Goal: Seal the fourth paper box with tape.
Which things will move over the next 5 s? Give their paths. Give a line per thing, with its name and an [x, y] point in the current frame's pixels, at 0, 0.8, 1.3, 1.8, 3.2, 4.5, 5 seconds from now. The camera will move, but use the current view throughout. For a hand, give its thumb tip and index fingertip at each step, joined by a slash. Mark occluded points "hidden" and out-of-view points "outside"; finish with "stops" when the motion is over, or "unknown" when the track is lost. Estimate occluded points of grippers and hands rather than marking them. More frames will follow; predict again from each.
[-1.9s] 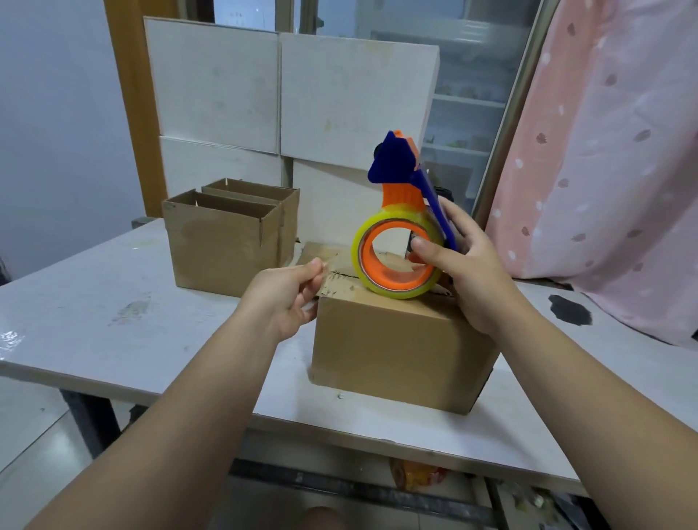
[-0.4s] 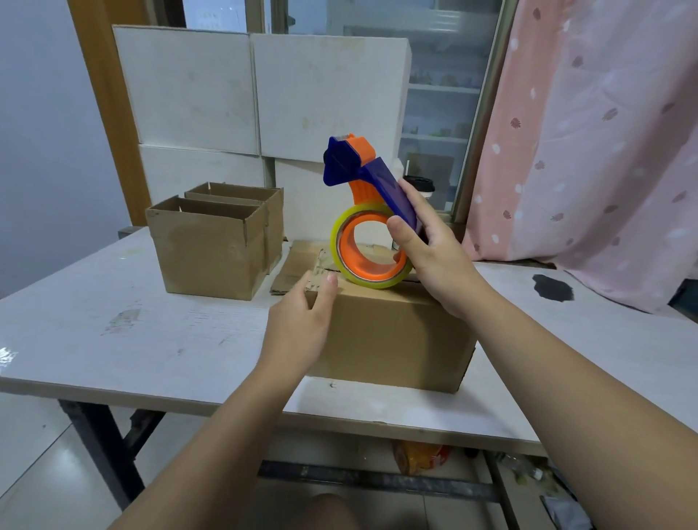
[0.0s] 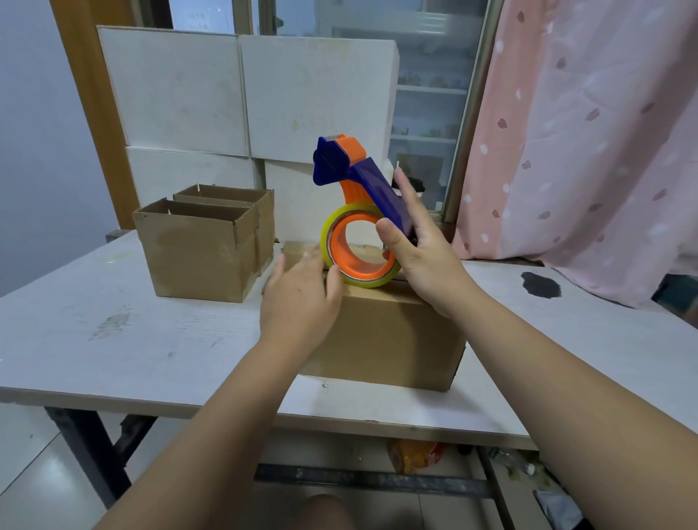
closed brown cardboard box: [380, 325] [380, 325] [380, 325] [380, 325] [396, 327] [362, 325] [362, 324]
blue and orange tape dispenser with yellow roll: [362, 213] [364, 215] [388, 215] [405, 221] [498, 234] [468, 225] [481, 237]
left hand: [334, 262]/[331, 259] [326, 268]/[330, 256] [329, 272]/[332, 247] [333, 273]/[338, 258] [340, 278]/[346, 260] [393, 283]/[354, 254] [393, 284]/[360, 250]
right hand: [376, 212]/[394, 163] [361, 221]/[352, 161] [393, 198]/[389, 160] [398, 213]/[387, 162] [494, 233]/[497, 172] [472, 223]/[476, 168] [483, 229]/[479, 182]

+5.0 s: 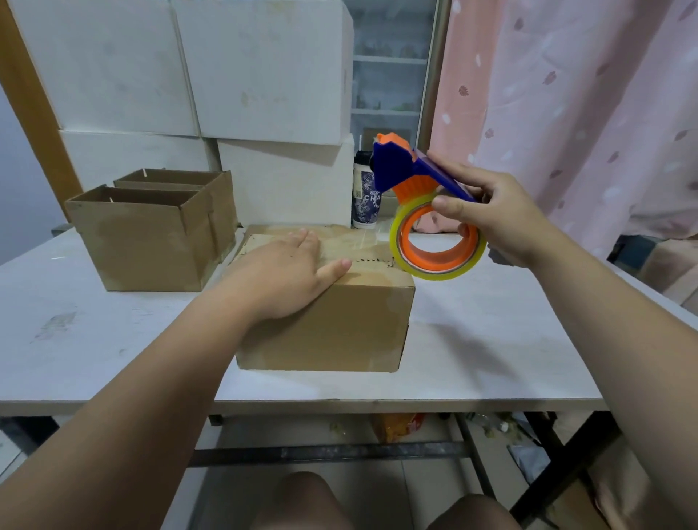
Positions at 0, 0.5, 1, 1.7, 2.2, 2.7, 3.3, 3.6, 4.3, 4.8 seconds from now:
closed brown cardboard box: [324, 305] [324, 305] [323, 305] [302, 292] [305, 292] [304, 291] [305, 290] [306, 289] [303, 285] [301, 285]
blue and orange tape dispenser with yellow roll: [429, 207] [449, 245] [446, 268] [440, 257] [464, 265] [469, 295] [473, 310] [467, 300] [468, 269] [465, 301]
left hand: [347, 261]/[315, 229] [345, 262]/[317, 233] [351, 261]/[337, 234] [398, 294]/[372, 258] [394, 293]/[372, 258] [383, 297]/[366, 263] [389, 289]/[376, 252] [380, 292]/[399, 240] [394, 273]/[389, 252] [405, 314]/[388, 281]
right hand: [429, 198]/[425, 149] [452, 240]/[451, 197] [454, 269]/[457, 229] [439, 270]/[452, 207] [467, 278]/[475, 217] [462, 305]/[463, 242] [467, 320]/[459, 261] [446, 299]/[426, 247] [430, 260]/[412, 246] [434, 290]/[421, 282]

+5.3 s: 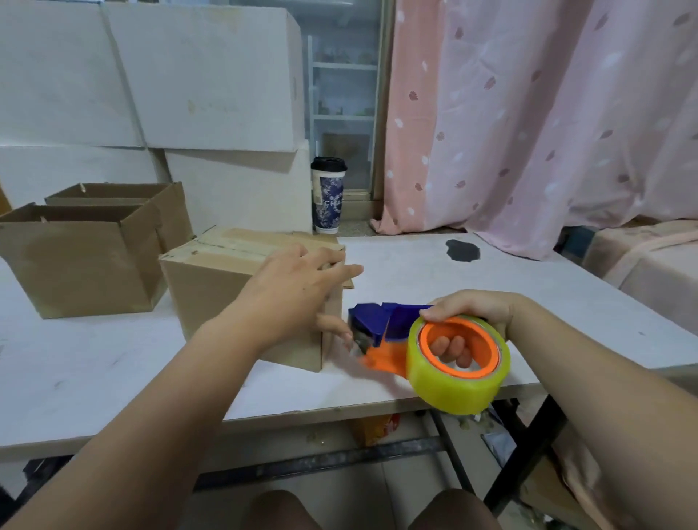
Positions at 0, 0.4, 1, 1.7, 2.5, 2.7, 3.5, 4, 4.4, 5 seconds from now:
closed brown cardboard box: [253, 296] [250, 293] [256, 308] [299, 308] stops
blue and orange tape dispenser with yellow roll: [431, 350] [438, 345] [437, 288] [392, 243] [304, 234] [302, 238] [293, 217] [323, 209] [324, 213] [319, 216]
left hand: [358, 332]/[365, 256] [339, 289]/[349, 235] [331, 282]/[329, 245] [292, 303]/[310, 276] [273, 231]/[245, 213] [248, 240]/[218, 227] [209, 289]/[210, 284] [213, 286]/[223, 290] [227, 291]/[236, 296] [236, 297]/[244, 300]
right hand: [421, 326]/[429, 347] [436, 314]/[433, 342] [449, 257]/[436, 286] [402, 221]/[393, 232] [293, 221]/[262, 156] [293, 228]/[263, 161] [306, 214]/[312, 143] [328, 218]/[334, 178] [340, 228]/[331, 191] [331, 237]/[331, 183]

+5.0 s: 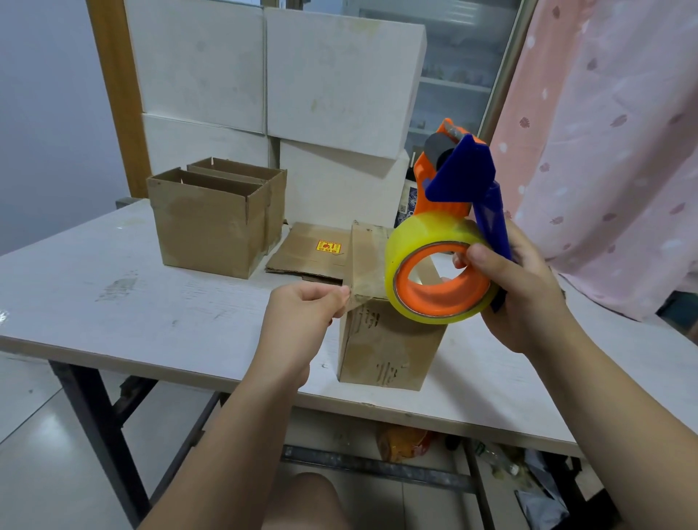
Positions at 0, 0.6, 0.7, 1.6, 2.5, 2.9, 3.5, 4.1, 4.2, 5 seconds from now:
blue and orange tape dispenser with yellow roll: [447, 227] [447, 227] [447, 225] [445, 227] [467, 251] [503, 272] [509, 294] [502, 306] [498, 307] [490, 311]
left hand: [342, 285]/[350, 289] [322, 305]/[321, 278] [349, 307]/[345, 273] [366, 296]/[366, 279] [372, 322]/[372, 284] [362, 330]/[370, 288] [368, 304]/[372, 282] [357, 315]/[373, 287] [361, 312]/[373, 286] [423, 333]/[424, 289]
right hand: [458, 249]/[464, 199] [455, 246]/[460, 200] [457, 245]/[459, 200] [455, 251]/[458, 201] [482, 257]/[466, 185] [512, 276]/[489, 208] [525, 304]/[506, 234] [509, 324]/[504, 257] [510, 325]/[500, 261] [504, 325]/[491, 265]

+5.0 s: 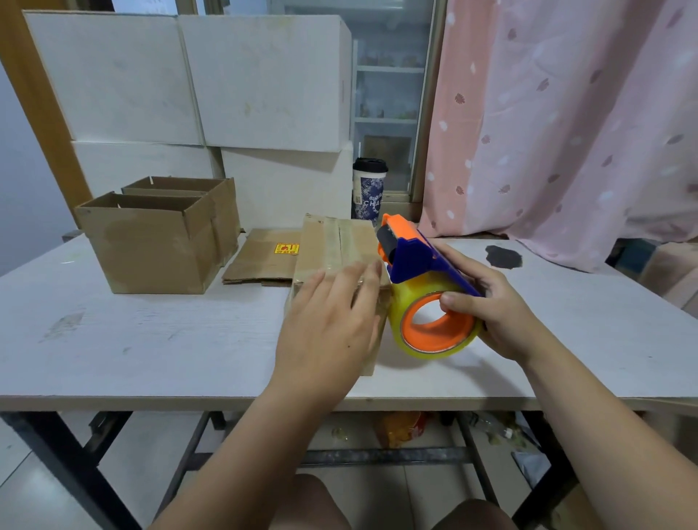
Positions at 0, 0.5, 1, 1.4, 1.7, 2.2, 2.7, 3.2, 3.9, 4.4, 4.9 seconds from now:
closed brown cardboard box: [338, 295] [292, 294] [283, 296] [282, 297] [281, 297] [281, 298] [282, 297] [284, 297] [282, 297] [285, 296] [295, 297]
blue and orange tape dispenser with yellow roll: [426, 286] [380, 290] [363, 282] [392, 277] [406, 293] [412, 320] [417, 295] [419, 330] [433, 354] [423, 328] [422, 327]
left hand: [367, 318]/[362, 275] [332, 292]/[326, 284] [309, 289]/[311, 276] [311, 290]/[312, 275] [309, 294]/[311, 276] [309, 287]/[311, 274] [330, 324]/[328, 279] [338, 363]/[328, 323] [332, 330]/[289, 335] [290, 307]/[327, 270] [305, 308]/[339, 271]
right hand: [438, 298]/[425, 242] [383, 296]/[380, 235] [370, 276]/[359, 217] [397, 278]/[395, 216] [407, 301]/[401, 238] [401, 328]/[385, 273] [377, 292]/[344, 254] [383, 319]/[358, 306] [416, 327]/[393, 351] [410, 304]/[408, 325] [409, 302]/[407, 308]

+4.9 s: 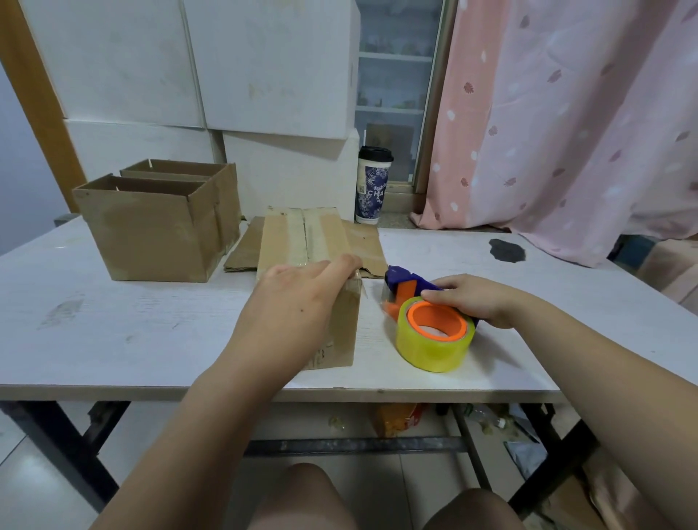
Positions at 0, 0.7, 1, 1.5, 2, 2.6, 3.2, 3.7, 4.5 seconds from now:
left hand: [320, 299]/[355, 261] [336, 296]/[331, 289] [257, 273]/[284, 254] [264, 289]/[280, 263] [284, 295]/[283, 279] [313, 271]/[318, 268] [320, 301]/[312, 278] [316, 285]/[310, 279] [286, 281]/[310, 257]
right hand: [419, 294]/[416, 300] [383, 281]/[344, 266] [380, 281]/[342, 265] [364, 288]/[346, 266] [352, 297]/[350, 277] [334, 259]/[349, 279] [332, 292]/[325, 263] [325, 281]/[327, 269] [351, 271]/[330, 261]

